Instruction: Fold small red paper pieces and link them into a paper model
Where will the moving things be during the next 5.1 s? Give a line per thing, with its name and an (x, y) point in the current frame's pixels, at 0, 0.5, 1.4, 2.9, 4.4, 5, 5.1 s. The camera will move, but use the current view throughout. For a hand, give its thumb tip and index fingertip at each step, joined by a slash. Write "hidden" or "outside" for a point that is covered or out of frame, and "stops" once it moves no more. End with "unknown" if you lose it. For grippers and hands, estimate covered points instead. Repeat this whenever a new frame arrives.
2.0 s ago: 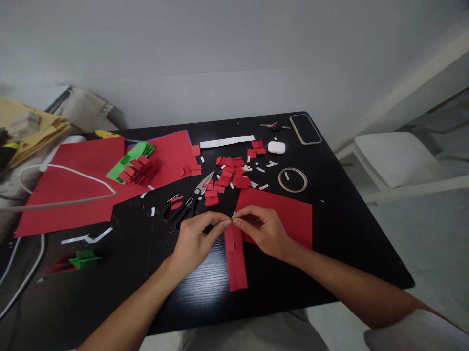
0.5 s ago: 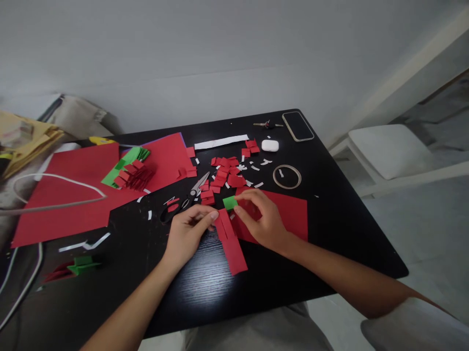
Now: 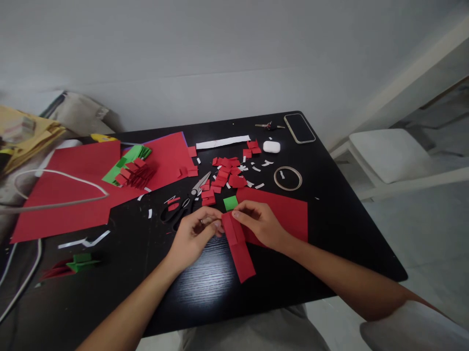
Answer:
long red paper strip: (239, 248) (241, 248) (230, 253) (231, 248) (231, 247) (229, 237) (228, 235)
left hand: (225, 220)/(224, 221) (224, 220)/(226, 220) (217, 216)/(223, 219) (219, 211)/(217, 219) (221, 219)/(218, 219) (226, 225)/(226, 217) (226, 225)/(225, 216)
right hand: (232, 213)/(233, 219) (231, 212)/(231, 219) (228, 216)/(229, 224) (233, 217)/(226, 208) (230, 219)/(238, 212) (229, 225)/(230, 217) (229, 224)/(230, 216)

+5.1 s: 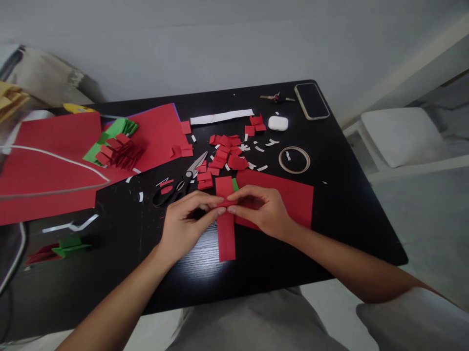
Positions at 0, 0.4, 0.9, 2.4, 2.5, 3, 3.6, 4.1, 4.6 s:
long red paper strip: (226, 221) (226, 219) (228, 223) (229, 223) (233, 219) (235, 213) (236, 217) (237, 223) (223, 225)
left hand: (224, 210)/(223, 201) (221, 203)/(208, 192) (223, 208)/(221, 201) (216, 201)/(214, 199) (215, 199)/(212, 198) (220, 206)/(220, 196) (218, 201)/(218, 199) (222, 207)/(220, 202) (221, 209)/(228, 202)
right hand: (228, 210)/(228, 200) (229, 204)/(240, 191) (228, 209)/(229, 198) (226, 211)/(228, 192) (229, 207)/(229, 196) (231, 204)/(224, 202) (228, 206)/(224, 204) (230, 206)/(230, 198) (226, 211)/(231, 207)

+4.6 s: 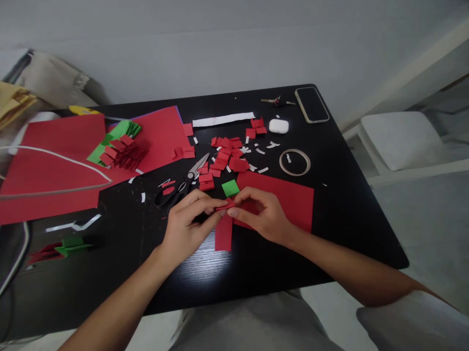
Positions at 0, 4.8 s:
long red paper strip: (224, 226) (224, 242)
left hand: (222, 210)/(229, 203) (226, 209)/(225, 214)

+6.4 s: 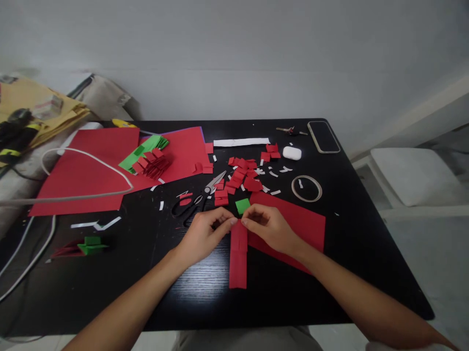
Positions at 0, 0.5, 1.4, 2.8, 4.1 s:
long red paper strip: (238, 253) (237, 256) (237, 251) (240, 256) (245, 262)
left hand: (237, 219)/(236, 226) (235, 219)/(235, 228) (241, 226)/(234, 231) (235, 222)/(233, 228) (237, 229)/(235, 234)
right hand: (241, 220)/(243, 223) (239, 221)/(241, 225) (241, 219)/(242, 223) (240, 225)/(241, 227) (239, 233)/(240, 234)

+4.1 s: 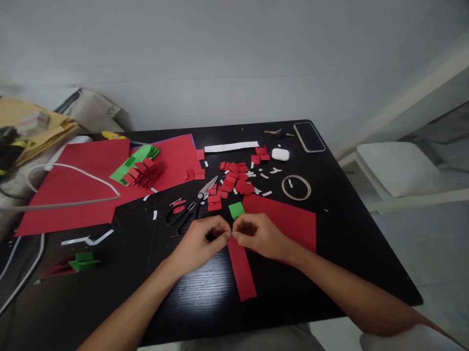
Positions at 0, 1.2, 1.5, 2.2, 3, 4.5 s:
long red paper strip: (240, 265) (233, 266) (229, 261) (236, 251) (231, 239) (229, 261)
left hand: (231, 233)/(230, 238) (231, 233)/(228, 238) (226, 229)/(223, 234) (225, 221)/(227, 225) (228, 227)/(228, 219) (231, 225)/(228, 231)
right hand: (233, 237)/(234, 238) (233, 235)/(235, 234) (236, 230)/(240, 231) (235, 223)/(236, 221) (234, 228)/(234, 220) (233, 223)/(235, 225)

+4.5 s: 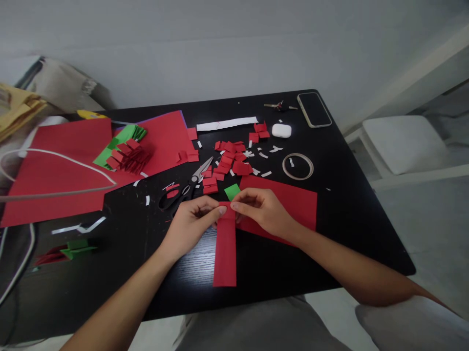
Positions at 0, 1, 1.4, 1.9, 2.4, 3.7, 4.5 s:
long red paper strip: (226, 244) (227, 248) (227, 248) (225, 250) (231, 251) (233, 262) (234, 262)
left hand: (227, 208)/(225, 214) (230, 212)/(225, 219) (228, 211)/(222, 220) (225, 210)/(219, 218) (229, 214)/(225, 218) (227, 218)/(226, 223) (226, 219)/(226, 224)
right hand: (229, 206)/(231, 207) (231, 208)/(234, 211) (235, 205)/(238, 208) (240, 203)/(243, 206) (231, 210)/(233, 212) (232, 221)/(234, 219) (231, 222)/(233, 221)

